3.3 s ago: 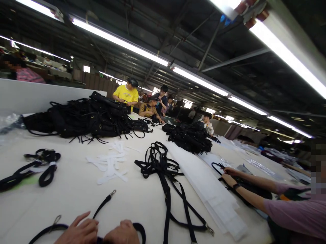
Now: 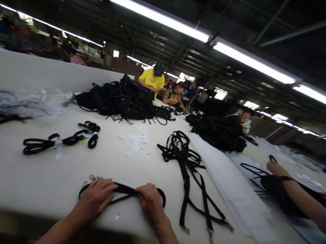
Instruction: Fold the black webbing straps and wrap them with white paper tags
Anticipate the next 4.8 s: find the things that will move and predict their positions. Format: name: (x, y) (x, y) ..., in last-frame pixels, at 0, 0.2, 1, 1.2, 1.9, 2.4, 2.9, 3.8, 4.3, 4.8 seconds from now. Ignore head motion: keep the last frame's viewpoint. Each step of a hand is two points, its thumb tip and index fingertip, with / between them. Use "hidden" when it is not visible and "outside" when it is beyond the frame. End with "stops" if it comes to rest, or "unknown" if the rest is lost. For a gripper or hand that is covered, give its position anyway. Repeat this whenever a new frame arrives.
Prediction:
black webbing strap with metal clasps: (125, 190) (122, 194) (125, 195) (125, 198) (127, 200) (137, 209) (128, 196) (129, 200) (129, 195) (125, 197)
left hand: (110, 197)/(116, 188) (112, 206)/(118, 194) (117, 200)/(121, 203) (117, 196)/(121, 199) (119, 199)/(124, 197) (126, 211)/(132, 207) (131, 214)/(139, 215) (122, 192)/(126, 191) unknown
right hand: (138, 195)/(134, 193) (137, 198)/(134, 194) (134, 195)/(132, 194) (131, 192)/(127, 193) (137, 200)/(132, 197) (149, 207)/(151, 206) (144, 198)/(142, 191) (147, 203)/(137, 198) (142, 209)/(136, 216) (131, 213)/(125, 208)

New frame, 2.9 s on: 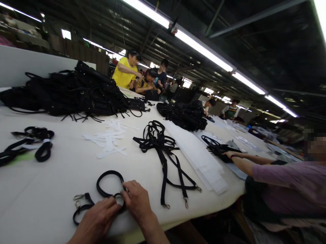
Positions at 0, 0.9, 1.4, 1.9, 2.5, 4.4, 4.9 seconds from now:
black webbing strap with metal clasps: (108, 195) (109, 198) (108, 194) (105, 197) (90, 205) hidden hidden
left hand: (114, 211)/(122, 208) (100, 193)/(105, 190) unknown
right hand: (126, 191)/(123, 184) (128, 194)/(118, 193) (125, 201)/(119, 210) (112, 210)/(106, 208) (106, 202)/(107, 202) unknown

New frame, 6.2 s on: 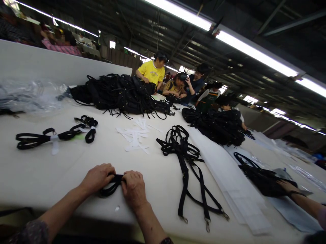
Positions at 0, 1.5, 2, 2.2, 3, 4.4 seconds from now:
black webbing strap with metal clasps: (113, 183) (125, 178) (124, 181) (125, 181) (123, 181) (126, 179)
white paper tag: hidden (141, 147) (148, 167) (151, 172) (143, 173) (124, 173)
left hand: (113, 173)/(113, 176) (122, 178)/(125, 177) (121, 180)/(124, 178) (122, 181)/(124, 178) (120, 183)/(123, 178) (123, 180)/(121, 165)
right hand: (123, 181)/(123, 180) (147, 151)/(146, 151) (162, 167)/(159, 166) (164, 173)/(162, 173) (150, 176)/(148, 175) (128, 179)/(127, 179)

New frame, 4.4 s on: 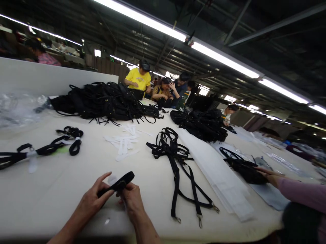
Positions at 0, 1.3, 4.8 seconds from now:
black webbing strap with metal clasps: (115, 186) (117, 194) (110, 189)
white paper tag: (113, 180) (111, 201) (109, 192)
left hand: (112, 188)/(110, 173) (109, 196)/(114, 190) (108, 191)/(112, 183)
right hand: (117, 186)/(116, 186) (115, 209)/(105, 202) (111, 190)/(110, 187)

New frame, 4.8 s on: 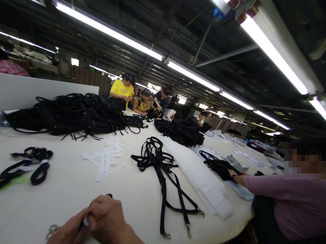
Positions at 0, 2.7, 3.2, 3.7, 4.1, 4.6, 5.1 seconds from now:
black webbing strap with metal clasps: (88, 217) hidden hidden (58, 175) stops
white paper tag: (87, 221) (63, 169) stops
black webbing strap with metal clasps: hidden (168, 172) (171, 166) (168, 171) (177, 191) (119, 180) (118, 205)
right hand: (89, 219)/(88, 215) (173, 175)/(171, 169) (172, 163)/(169, 161) (168, 153)/(164, 152) (167, 156)/(161, 155) (175, 155)/(171, 153) (163, 177)/(160, 175)

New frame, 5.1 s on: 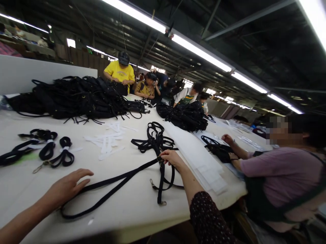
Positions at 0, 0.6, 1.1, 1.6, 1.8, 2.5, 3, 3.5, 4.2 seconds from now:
black webbing strap with metal clasps: (120, 180) (119, 178) (102, 189) (113, 183) (114, 182) (115, 187) (113, 203) (97, 196) (94, 196)
left hand: (90, 180)/(93, 175) (59, 217)/(68, 204) (53, 210)/(55, 209) unknown
right hand: (162, 157)/(160, 156) (162, 160)/(160, 160) (161, 163)/(160, 163) (161, 163)/(159, 160) (167, 163)/(166, 161) (174, 173)/(171, 172) (157, 158)/(153, 158) (137, 174)/(127, 170) (124, 208)/(123, 200)

